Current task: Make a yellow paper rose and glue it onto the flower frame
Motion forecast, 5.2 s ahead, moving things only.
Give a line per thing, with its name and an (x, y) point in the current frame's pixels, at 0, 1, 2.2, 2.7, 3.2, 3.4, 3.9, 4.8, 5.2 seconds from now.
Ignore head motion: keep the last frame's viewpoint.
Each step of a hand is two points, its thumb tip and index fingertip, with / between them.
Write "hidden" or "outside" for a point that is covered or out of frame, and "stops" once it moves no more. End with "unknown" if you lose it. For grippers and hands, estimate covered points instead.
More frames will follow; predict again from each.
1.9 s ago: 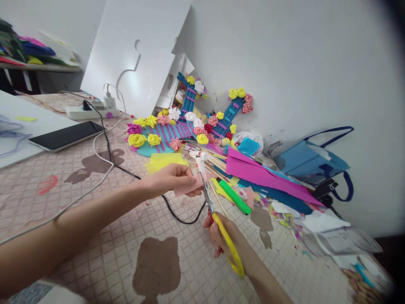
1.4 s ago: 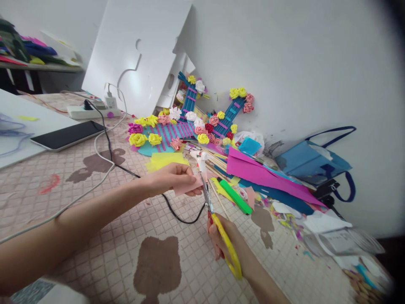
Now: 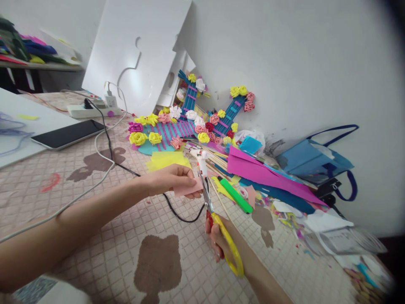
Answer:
scissors with red and yellow handles: (212, 215) (233, 201) (234, 203) (230, 202) (230, 203) (231, 202) (234, 203) (231, 203) (229, 203)
small pale pink paper piece: (189, 186) (204, 213) (206, 213) (206, 212) (207, 211) (207, 211) (206, 215) (207, 217) (204, 220)
left hand: (198, 183)/(191, 184) (211, 211)/(203, 213) (210, 210)/(204, 210) (212, 213)/(203, 213) (211, 209)/(206, 211) (210, 207)/(206, 208) (206, 208)/(208, 211) (212, 211)/(204, 215) (212, 214)/(205, 216)
right hand: (213, 225)/(205, 232) (213, 213)/(218, 211) (213, 212)/(217, 211) (211, 214)/(214, 211) (211, 215)/(215, 215) (213, 214)/(215, 212) (216, 209)/(217, 210) (214, 211)/(215, 212) (212, 212)/(214, 211)

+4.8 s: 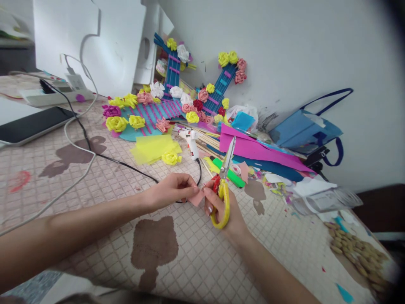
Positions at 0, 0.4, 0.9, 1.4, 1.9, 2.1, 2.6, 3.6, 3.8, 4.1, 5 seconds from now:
scissors with red and yellow handles: (221, 180) (219, 181) (216, 181) (220, 180) (218, 181) (217, 182) (216, 183) (219, 181) (217, 182) (217, 182) (214, 185)
small pale pink paper piece: (197, 197) (195, 199) (194, 201) (196, 199) (195, 199) (194, 202) (193, 203) (198, 199) (195, 201) stops
right hand: (204, 190)/(206, 190) (203, 191)/(205, 190) (200, 193)/(203, 190) (204, 190)/(206, 190) (201, 193)/(204, 190) (200, 194)/(204, 190) (200, 194)/(202, 191) (203, 192)/(206, 189) (200, 194)/(204, 190) (201, 193)/(204, 190) (198, 197)/(202, 191)

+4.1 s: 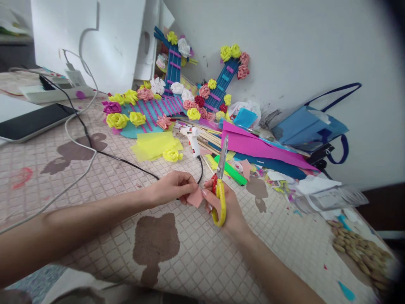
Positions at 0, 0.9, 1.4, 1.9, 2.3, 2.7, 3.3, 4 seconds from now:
scissors with red and yellow handles: (219, 179) (215, 182) (226, 175) (225, 176) (222, 179) (220, 181) (199, 196) (203, 194)
small pale pink paper piece: (196, 198) (193, 199) (201, 191) (201, 193) (200, 185) (192, 161) (184, 147) (187, 154)
left hand: (203, 188)/(195, 195) (202, 192)/(195, 196) (203, 194)/(196, 195) (204, 191)/(197, 194) (202, 186)/(195, 190) (193, 164)/(190, 168) (184, 152)/(185, 154) (189, 157)/(188, 160)
right hand: (202, 190)/(206, 187) (200, 195)/(204, 188) (208, 185)/(211, 184) (208, 185)/(211, 183) (205, 188)/(209, 185) (225, 187)/(201, 190) (214, 195)/(185, 217) (217, 190)/(186, 214)

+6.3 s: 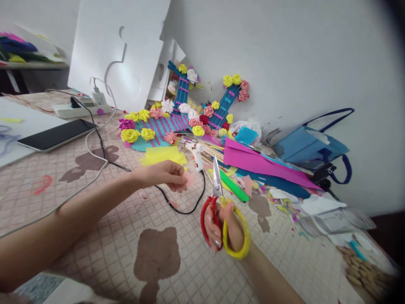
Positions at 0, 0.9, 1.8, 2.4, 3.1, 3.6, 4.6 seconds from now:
scissors with red and yellow handles: (219, 198) (167, 197) (286, 184) (242, 186) (254, 189) (253, 195) (252, 195)
small pale pink paper piece: (187, 179) (169, 144) (180, 151) (186, 161) (192, 176) (194, 180) (201, 202)
left hand: (190, 184)/(184, 186) (173, 147)/(169, 150) (181, 156)/(177, 158) (188, 164)/(183, 167) (195, 177)/(189, 182) (196, 184)/(192, 191) (196, 201)/(204, 200)
right hand: (232, 202)/(211, 218) (176, 206)/(173, 199) (280, 187)/(282, 186) (242, 193)/(247, 189) (254, 193)/(258, 195) (256, 191)/(257, 192) (204, 200)/(204, 208)

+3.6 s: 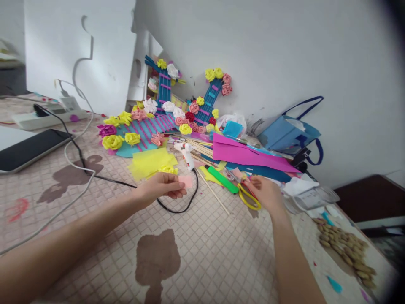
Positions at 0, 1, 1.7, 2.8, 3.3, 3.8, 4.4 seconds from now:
small pale pink paper piece: (185, 182) (194, 202) (196, 204) (193, 208) (196, 201) stops
left hand: (188, 185)/(185, 192) (190, 202)/(197, 199) (196, 202)/(190, 207) (195, 206)/(190, 202) (189, 206)/(198, 204) (196, 204)/(194, 206) (195, 205)/(190, 198)
right hand: (244, 182)/(245, 182) (197, 200)/(197, 207) (204, 193)/(199, 201) (195, 207)/(196, 210) (198, 200)/(202, 204) (197, 200)/(199, 207) (196, 201)/(197, 206)

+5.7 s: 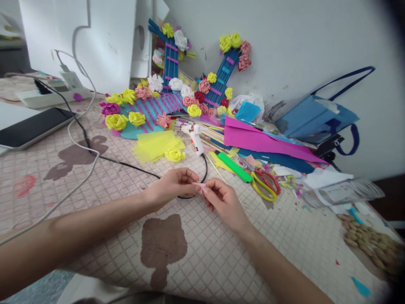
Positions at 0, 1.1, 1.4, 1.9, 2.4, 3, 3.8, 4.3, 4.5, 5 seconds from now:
left hand: (204, 188)/(198, 182) (203, 191)/(198, 182) (203, 193)/(198, 183) (203, 193)/(199, 183) (206, 191)/(201, 192) (205, 186)/(202, 194) (207, 192)/(202, 199) (209, 206)/(203, 207) (206, 190)/(200, 197) (206, 188)/(202, 190)

